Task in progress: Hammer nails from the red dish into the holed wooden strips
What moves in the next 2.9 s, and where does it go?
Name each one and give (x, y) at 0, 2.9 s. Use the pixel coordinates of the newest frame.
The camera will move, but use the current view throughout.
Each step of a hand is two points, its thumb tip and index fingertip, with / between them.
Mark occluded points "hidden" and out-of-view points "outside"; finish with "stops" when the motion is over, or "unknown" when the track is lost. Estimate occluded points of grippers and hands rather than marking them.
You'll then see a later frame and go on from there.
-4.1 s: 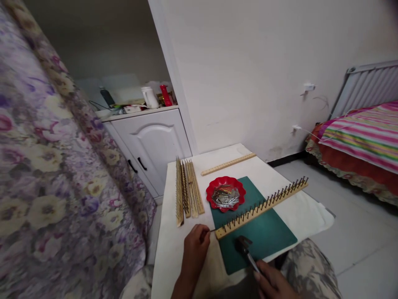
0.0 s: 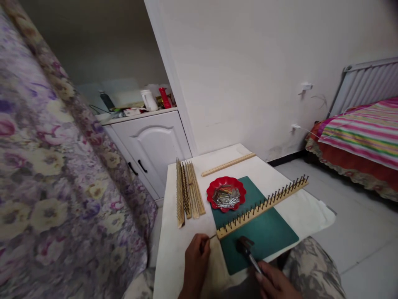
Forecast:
left hand: (209, 239)/(209, 242) (229, 228)/(225, 219)

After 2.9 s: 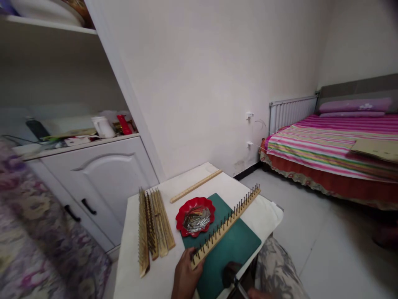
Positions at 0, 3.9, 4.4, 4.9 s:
nail-studded wooden strip: (228, 223) (135, 242) (135, 242) (133, 236)
left hand: (203, 258)/(199, 249) (135, 284)/(133, 275) (130, 294)/(130, 277) outside/(136, 293)

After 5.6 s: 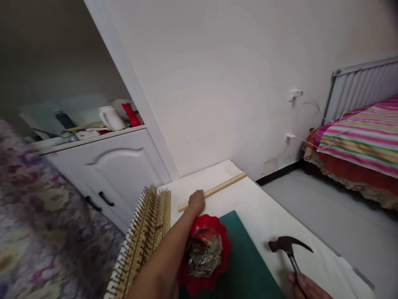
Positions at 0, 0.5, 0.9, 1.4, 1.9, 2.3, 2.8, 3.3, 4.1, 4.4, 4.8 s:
claw hammer: hidden hidden outside outside (294, 286) (301, 285) (308, 289) outside (304, 296) (304, 297) (309, 296)
holed wooden strip: (213, 190) (224, 181) outside outside outside outside outside outside outside outside outside
left hand: (201, 199)/(204, 195) (208, 190)/(210, 188) outside outside outside outside/(188, 289) (212, 274)/(218, 270) outside outside outside outside

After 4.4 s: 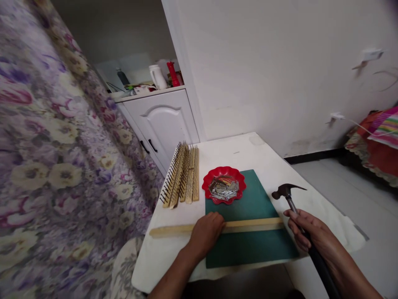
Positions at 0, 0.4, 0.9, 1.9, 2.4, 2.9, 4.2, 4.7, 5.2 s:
claw hammer: (295, 213) (299, 212) (297, 213) (300, 211) (298, 209) (300, 210) (300, 210) (303, 211) (313, 215)
left hand: (224, 223)/(222, 227) (224, 215)/(221, 219) (227, 234)/(224, 227) (221, 183)/(223, 184) unknown
right hand: (290, 212)/(286, 215) (293, 212)/(290, 215) (292, 213)/(288, 216) (296, 213)/(291, 217) (293, 210)/(287, 215) (296, 212)/(290, 216) (295, 211)/(291, 217) (297, 214)/(295, 221) (307, 218)/(304, 225)

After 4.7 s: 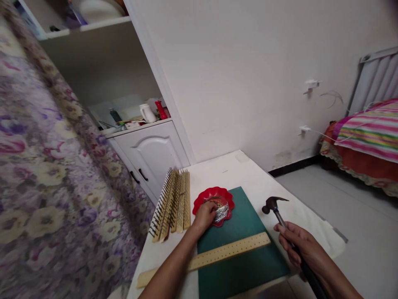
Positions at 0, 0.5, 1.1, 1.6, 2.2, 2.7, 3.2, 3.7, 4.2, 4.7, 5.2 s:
claw hammer: (282, 223) (290, 225) (295, 234) (301, 237) (297, 238) (289, 239) (283, 240) (282, 231) (275, 224) stops
metal nail: hidden hidden (258, 240) (261, 226) (263, 227) (265, 227) (262, 227) (256, 226) stops
left hand: (215, 213)/(218, 211) (217, 210)/(219, 211) (254, 226)/(253, 228) (259, 224)/(259, 226) (262, 225)/(265, 228) (264, 228)/(267, 231) (263, 229)/(266, 233) (260, 246)/(259, 233) (238, 230)/(239, 224) (214, 216)/(216, 215) (213, 214)/(215, 216)
right hand: (277, 227)/(278, 234) (285, 228)/(286, 237) (291, 233)/(287, 238) (295, 235)/(285, 229) (290, 237)/(283, 232) (285, 242)/(277, 235) (279, 247)/(271, 237) (279, 235)/(273, 228) (270, 227)/(264, 221) (272, 229)/(267, 223) (271, 231)/(266, 227)

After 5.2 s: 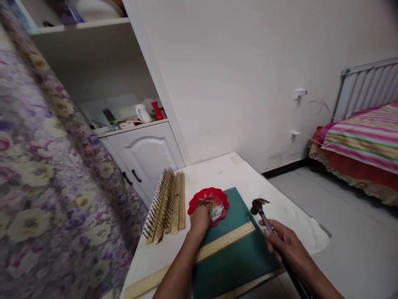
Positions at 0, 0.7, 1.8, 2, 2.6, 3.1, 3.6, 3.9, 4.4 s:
claw hammer: (267, 223) (264, 226) (275, 226) (276, 226) (275, 227) (266, 232) (264, 234) (269, 229) (268, 227)
metal nail: hidden (241, 232) (249, 221) (249, 221) (249, 223) stops
left hand: (208, 214)/(210, 216) (242, 228)/(242, 232) (250, 222)/(250, 225) (251, 222)/(252, 225) (251, 223)/(253, 226) (252, 223)/(254, 227) (251, 225)/(253, 229) (246, 228)/(250, 230) (213, 207)/(216, 208)
right hand: (263, 228)/(258, 224) (254, 231)/(255, 223) (266, 225)/(266, 222) (267, 225)/(266, 222) (269, 227)/(266, 225) (265, 237)/(258, 232) (264, 239)/(260, 242) (266, 232)/(261, 230) (265, 231)/(260, 231)

